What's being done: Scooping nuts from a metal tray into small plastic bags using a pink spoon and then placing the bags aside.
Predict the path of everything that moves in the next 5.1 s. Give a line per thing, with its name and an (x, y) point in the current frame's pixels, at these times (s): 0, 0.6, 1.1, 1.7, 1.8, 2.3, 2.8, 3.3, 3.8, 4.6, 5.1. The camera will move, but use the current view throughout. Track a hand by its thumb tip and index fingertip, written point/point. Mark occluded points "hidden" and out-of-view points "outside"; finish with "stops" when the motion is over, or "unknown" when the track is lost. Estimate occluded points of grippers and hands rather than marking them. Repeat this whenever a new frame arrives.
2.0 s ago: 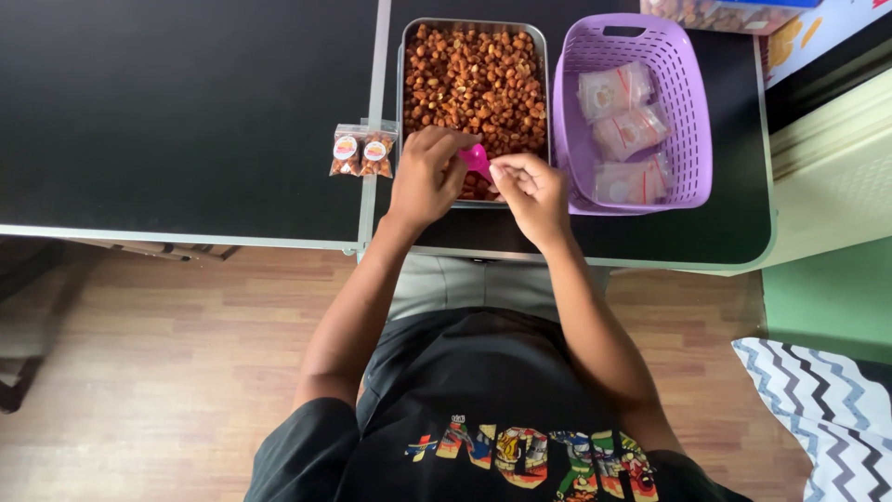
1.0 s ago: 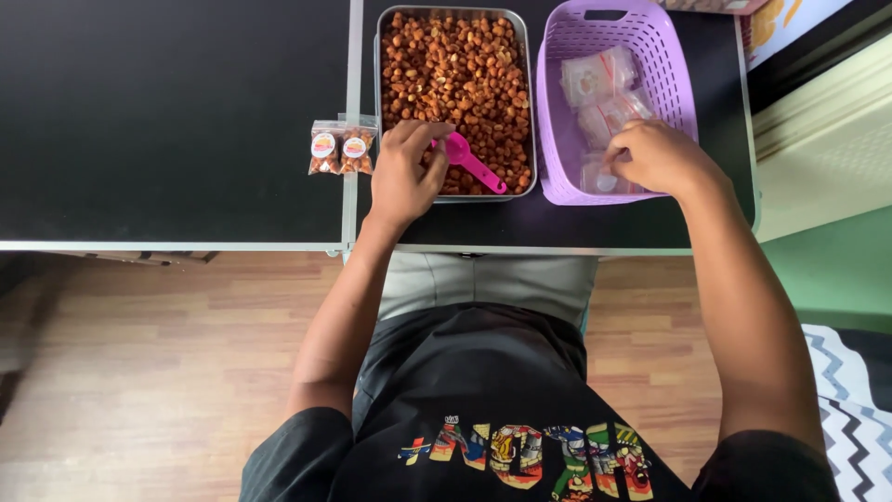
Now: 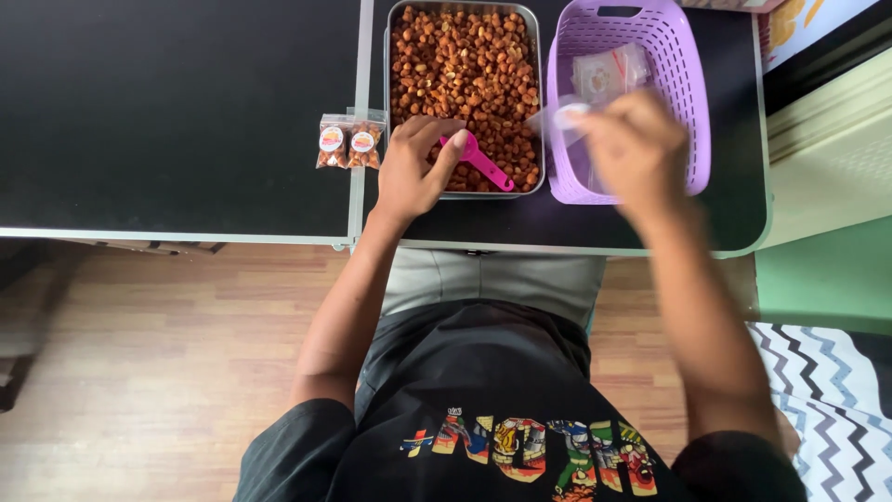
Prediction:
small clear zip bag with round sticker: (560, 119) (468, 150) (466, 156) (474, 146) (469, 146) (474, 169) (475, 169) (475, 166) (476, 167) (475, 165) (467, 154)
left hand: (464, 135)/(465, 130) (462, 153)/(463, 145) (465, 142)/(464, 145) (488, 189)/(460, 128) (490, 203)/(458, 147) (483, 169)/(459, 179) (477, 176)/(456, 178) (492, 193)/(484, 132) (494, 199)/(487, 143) (491, 198)/(485, 137) (490, 172)/(465, 153)
right hand: (585, 107)/(578, 120) (503, 154)/(495, 122) (487, 151)/(480, 158) (483, 155)/(487, 159) (480, 156)/(486, 160) (460, 176)/(476, 177) (471, 165)/(487, 158) (482, 160)/(491, 157) (468, 179)/(464, 178) (480, 175)/(463, 167) (501, 170)/(478, 149)

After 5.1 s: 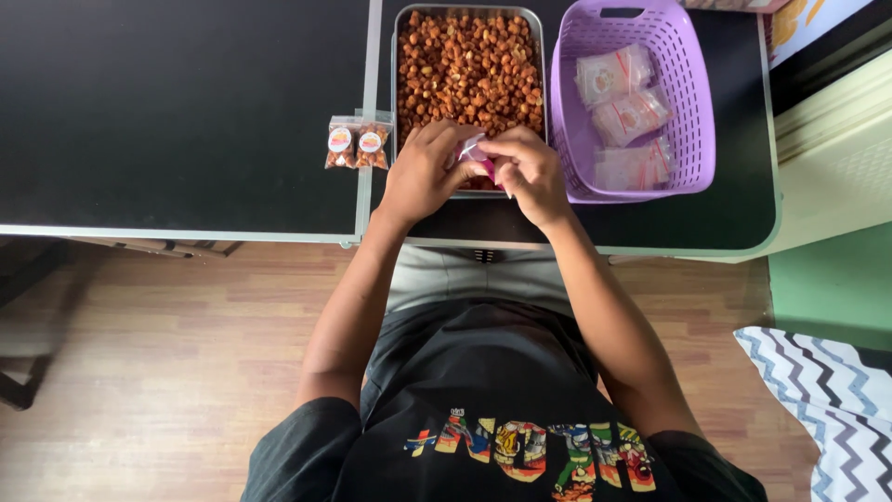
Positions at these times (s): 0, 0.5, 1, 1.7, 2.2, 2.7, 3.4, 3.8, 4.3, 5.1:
pink plastic measuring spoon: (485, 162) (470, 153) (465, 153) (471, 142) (479, 86) (465, 65) (472, 64) (489, 71) (499, 60) (470, 74)
small clear zip bag with round sticker: (471, 151) (434, 120) (434, 121) (444, 115) (435, 94) (427, 96) (421, 73) (408, 83) (414, 92) (437, 100)
metal tray of nuts: (470, 100) (470, 100) (470, 100) (468, 93) (469, 69) (455, 65) stops
left hand: (494, 168)/(469, 149) (451, 138)/(438, 92) (448, 135)/(437, 97) (457, 129)/(448, 96) (440, 105)/(443, 82) (430, 108)/(442, 88) (423, 84)/(436, 64) (417, 96)/(418, 62) (412, 102)/(429, 71) (451, 118)/(443, 77)
right hand: (505, 165)/(483, 146) (488, 182)/(500, 176) (494, 175)/(505, 172) (492, 173)/(505, 171) (506, 141)/(520, 142) (510, 105)/(515, 110) (517, 107)/(512, 105) (538, 114)/(525, 113) (535, 110)/(530, 111) (513, 106)/(501, 115)

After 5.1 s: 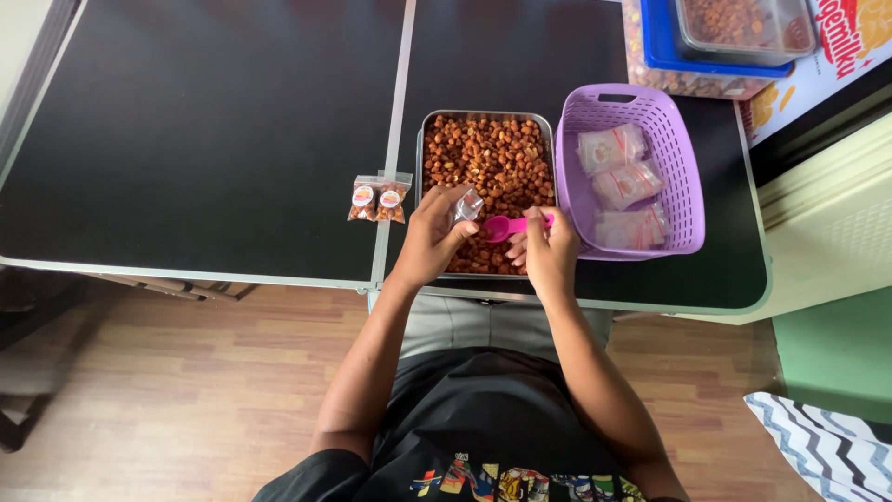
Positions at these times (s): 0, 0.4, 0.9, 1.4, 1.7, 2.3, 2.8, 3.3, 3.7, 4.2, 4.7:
pink plastic measuring spoon: (511, 226) (510, 227) (507, 226) (513, 221) (537, 211) (526, 209) (511, 214) (502, 216) (496, 216) (515, 211) (516, 218)
left hand: (478, 224)/(471, 189) (485, 229)/(472, 187) (479, 222)/(470, 190) (479, 223)/(473, 189) (483, 226)/(477, 196) (490, 234)/(476, 191) (493, 237)/(479, 193) (489, 237)/(475, 198) (491, 238)/(474, 190) (489, 231)/(469, 182) (462, 213)/(473, 199)
right hand: (532, 212)/(521, 217) (533, 210)/(523, 216) (532, 208)/(522, 215) (544, 207)/(533, 213) (578, 203)/(563, 205) (559, 198)/(546, 201) (530, 211)/(525, 206) (516, 222)/(511, 212) (501, 229)/(494, 222) (527, 224)/(521, 217) (530, 221)/(524, 216)

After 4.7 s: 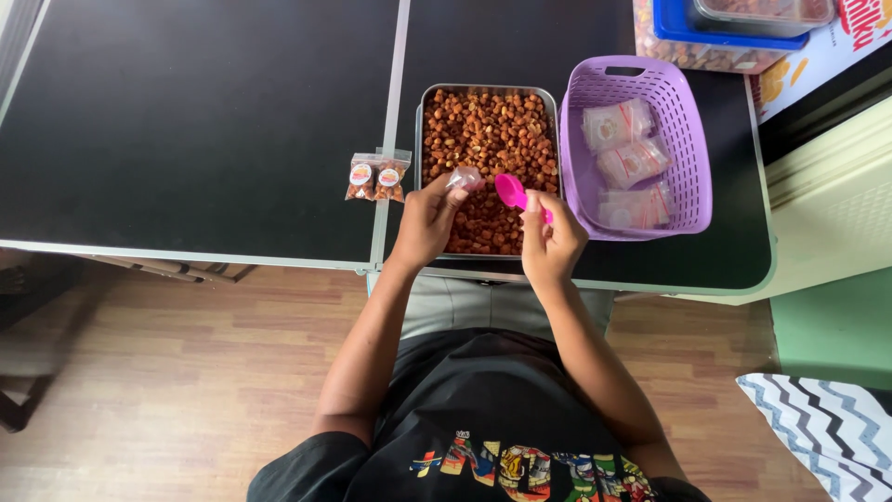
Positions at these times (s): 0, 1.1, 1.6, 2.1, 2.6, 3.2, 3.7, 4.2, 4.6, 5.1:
left hand: (462, 191)/(473, 177) (456, 183)/(472, 176) (444, 182)/(469, 168) (470, 200)/(465, 182) (465, 191)/(456, 168) (481, 211)/(464, 168) (460, 195)/(450, 146) (474, 205)/(469, 162) (474, 200)/(470, 159) (482, 209)/(472, 167)
right hand: (533, 200)/(527, 195) (529, 200)/(522, 195) (526, 201)/(519, 196) (528, 200)/(521, 194) (538, 203)/(529, 196) (537, 196)/(527, 197) (540, 188)/(525, 194) (540, 182)/(528, 184) (536, 181)/(523, 183) (563, 179)/(548, 179)

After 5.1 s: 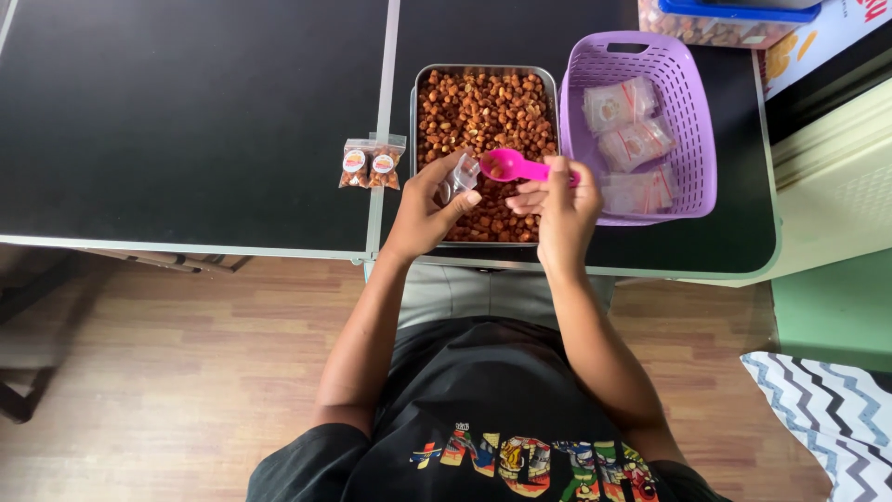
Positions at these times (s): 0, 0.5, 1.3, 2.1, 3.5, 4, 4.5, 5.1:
pink plastic measuring spoon: (519, 167) (519, 171) (497, 174) (510, 169) (510, 175) stops
small clear zip bag with round sticker: (459, 179) (463, 182) (463, 182) (460, 181) (457, 177) (454, 181) (443, 178) (429, 169)
left hand: (480, 195)/(469, 150) (488, 205)/(474, 158) (487, 208)/(472, 156) (484, 210)/(466, 157) (470, 191)/(468, 152) (477, 192)/(467, 153) (433, 191)/(461, 146) (440, 180)/(444, 159)
right hand: (564, 162)/(548, 162) (556, 169)/(542, 164) (519, 187)/(510, 175) (533, 174)/(525, 166) (532, 176)/(523, 171) (531, 176)/(523, 171) (531, 180)/(522, 172) (524, 181)/(516, 175)

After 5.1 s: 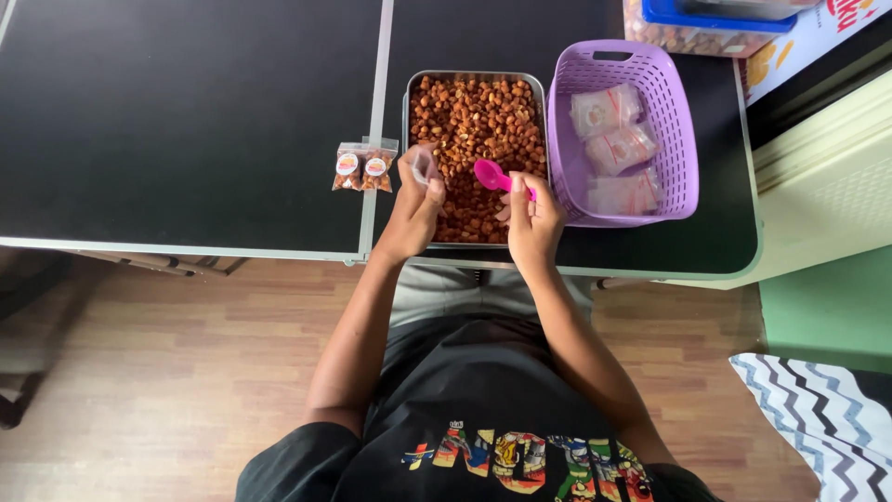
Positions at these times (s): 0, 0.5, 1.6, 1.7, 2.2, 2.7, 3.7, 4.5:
pink plastic measuring spoon: (499, 179) (500, 177) (504, 187) (500, 188) (495, 187) (498, 188) (517, 176) (488, 182)
small clear zip bag with round sticker: (424, 169) (439, 185) (447, 187) (443, 183) (451, 177) (453, 180) (462, 188) (461, 187)
left hand: (434, 179)/(438, 159) (461, 205)/(447, 168) (476, 204)/(462, 163) (478, 211)/(451, 159) (466, 188)/(456, 156) (475, 196)/(457, 157) (483, 207)/(467, 171) (484, 213)/(463, 166)
right hand: (518, 181)/(510, 175) (517, 182)/(510, 175) (521, 184)/(515, 184) (516, 181)/(508, 185) (516, 173)/(506, 180) (527, 170)/(513, 179) (560, 172)/(541, 170) (504, 197)/(495, 189)

